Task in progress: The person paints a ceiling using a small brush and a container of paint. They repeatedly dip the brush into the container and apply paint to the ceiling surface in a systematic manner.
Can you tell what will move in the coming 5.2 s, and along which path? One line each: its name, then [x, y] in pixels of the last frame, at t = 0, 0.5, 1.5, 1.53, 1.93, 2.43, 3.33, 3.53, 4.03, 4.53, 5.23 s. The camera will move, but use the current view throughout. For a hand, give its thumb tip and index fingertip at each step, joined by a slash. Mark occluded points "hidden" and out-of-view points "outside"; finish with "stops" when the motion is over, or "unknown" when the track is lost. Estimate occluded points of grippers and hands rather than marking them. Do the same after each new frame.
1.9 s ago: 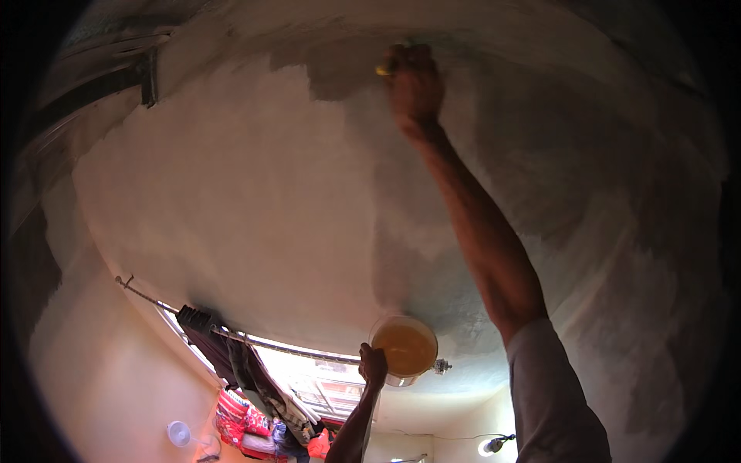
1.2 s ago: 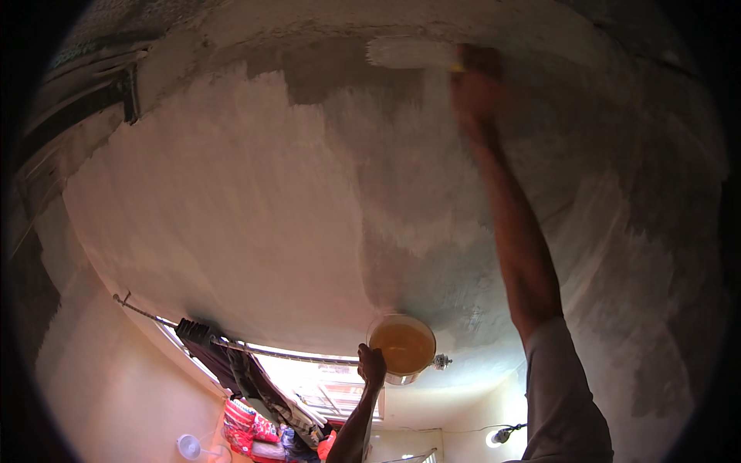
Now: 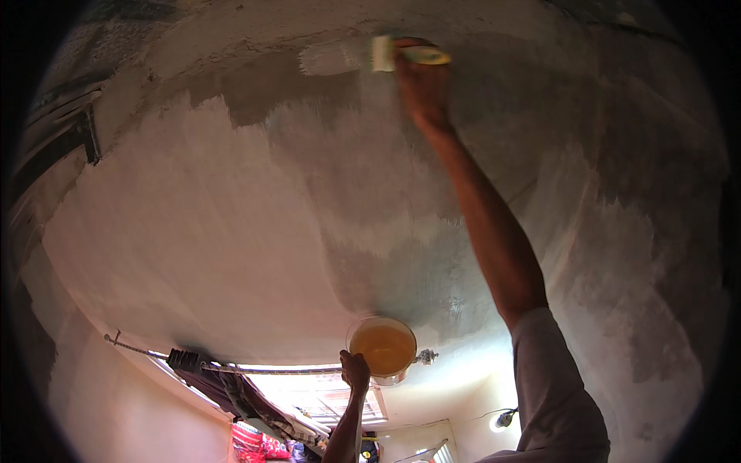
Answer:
paintbrush with yellow handle and green bristles: [399, 54] [368, 69] [349, 123] [348, 129] [317, 34] [322, 133] [331, 185] [329, 107] [341, 147] [308, 52] [367, 125]
right hand: [394, 54]/[397, 48] [386, 80]/[364, 70] [367, 133]/[339, 126] [363, 135]/[338, 128] [318, 37]/[319, 29] [339, 131]/[315, 125] [341, 183]/[329, 175] [327, 112]/[334, 101] [357, 150]/[332, 145] [314, 59]/[307, 48] [368, 130]/[364, 121]

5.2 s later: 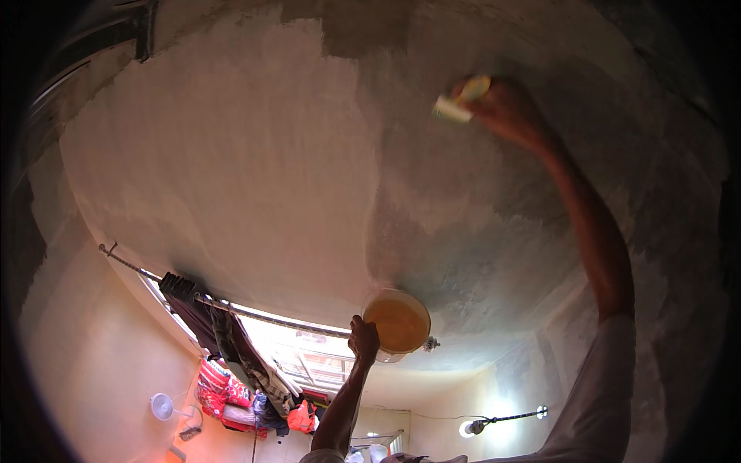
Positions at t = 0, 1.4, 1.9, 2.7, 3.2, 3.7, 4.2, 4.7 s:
paintbrush with yellow handle and green bristles: [461, 101] [460, 152] [404, 317] [387, 317] [393, 320] [479, 276] [527, 191] [542, 166]
right hand: [462, 106]/[458, 96] [468, 171]/[455, 155] [401, 317]/[407, 316] [381, 316]/[390, 301] [390, 324]/[397, 322] [488, 282]/[488, 274] [536, 199]/[532, 187] [551, 181]/[546, 167]

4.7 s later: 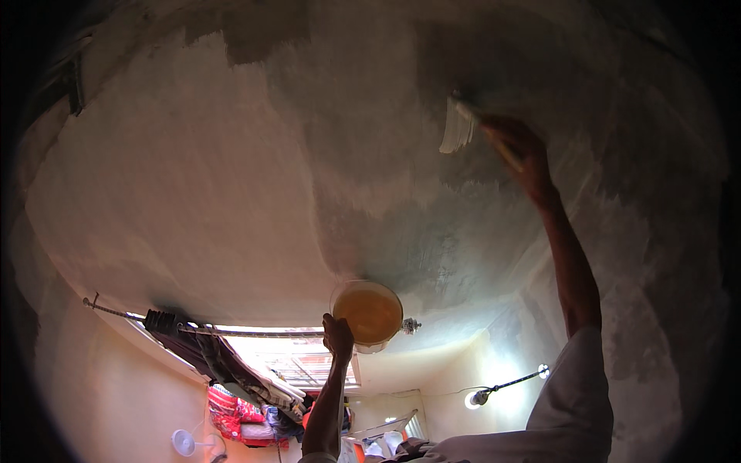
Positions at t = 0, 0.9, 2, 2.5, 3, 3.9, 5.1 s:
paintbrush with yellow handle and green bristles: [484, 127] [491, 120] [514, 19] [567, 41] [539, 29] [468, 11] [489, 26]
right hand: [497, 141]/[488, 127] [501, 130]/[498, 120] [517, 21]/[518, 13] [554, 39]/[566, 36] [534, 34]/[531, 27] [464, 7]/[476, 3] [503, 24]/[500, 13]

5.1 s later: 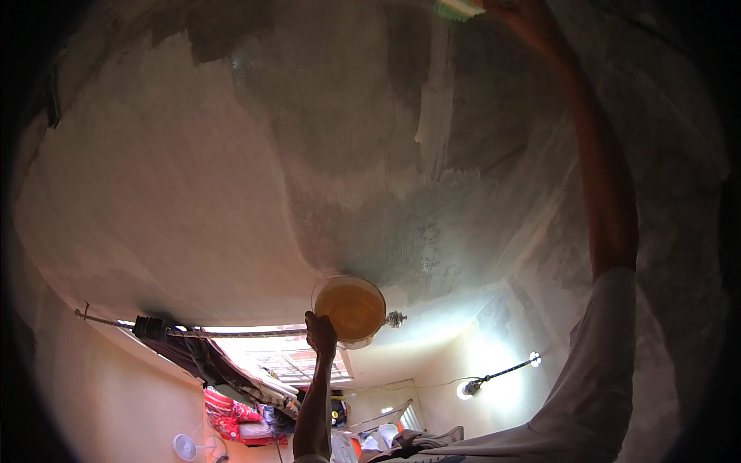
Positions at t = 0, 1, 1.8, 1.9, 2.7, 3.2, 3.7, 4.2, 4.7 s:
paintbrush with yellow handle and green bristles: [464, 7] [446, 155] [433, 219] [437, 204] [430, 141] [458, 2] [436, 91] [425, 42] [418, 65]
right hand: [480, 5]/outside [455, 160]/[447, 146] [442, 229]/[432, 217] [444, 211]/[435, 198] [444, 148]/[431, 133] [449, 9]/outside [444, 95]/[433, 79] [434, 54]/[421, 35] [422, 70]/[416, 57]

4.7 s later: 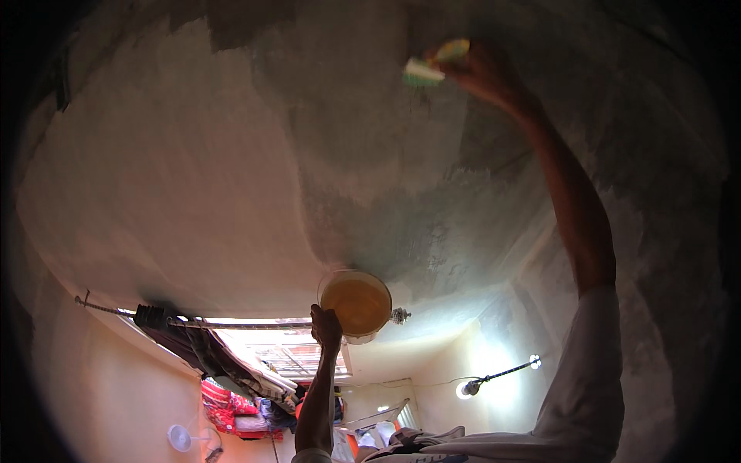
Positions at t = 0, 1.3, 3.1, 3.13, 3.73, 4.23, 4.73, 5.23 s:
paintbrush with yellow handle and green bristles: [433, 65] [437, 124] [429, 88] [427, 92] [432, 8] outside [426, 2] [442, 23]
right hand: [437, 69]/[431, 57] [447, 141]/[436, 125] [437, 86]/[423, 72] [435, 89]/[423, 75] [432, 20]/[426, 5] outside outside [454, 37]/[444, 22]

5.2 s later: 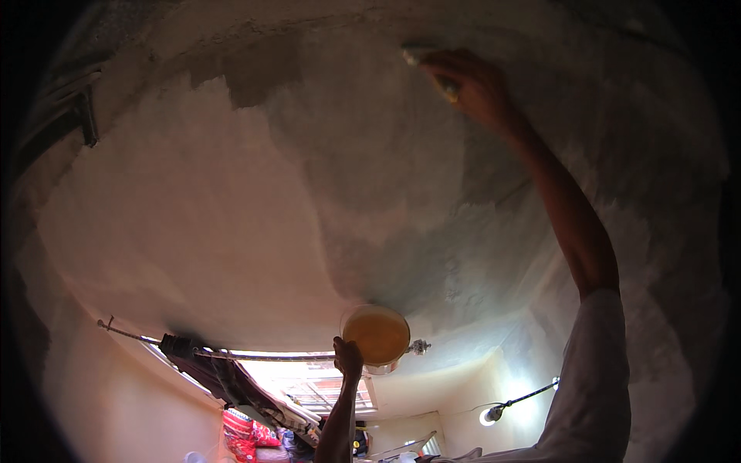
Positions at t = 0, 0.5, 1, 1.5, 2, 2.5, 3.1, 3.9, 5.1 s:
paintbrush with yellow handle and green bristles: [430, 71] [420, 166] [430, 162] [457, 239] [462, 253] [484, 162] [460, 245] [472, 117] [477, 137]
right hand: [442, 82]/[431, 70] [429, 170]/[419, 159] [441, 180]/[429, 170] [463, 250]/[455, 243] [466, 268]/[460, 262] [490, 165]/[486, 156] [465, 262]/[458, 253] [484, 135]/[471, 121] [485, 144]/[477, 133]

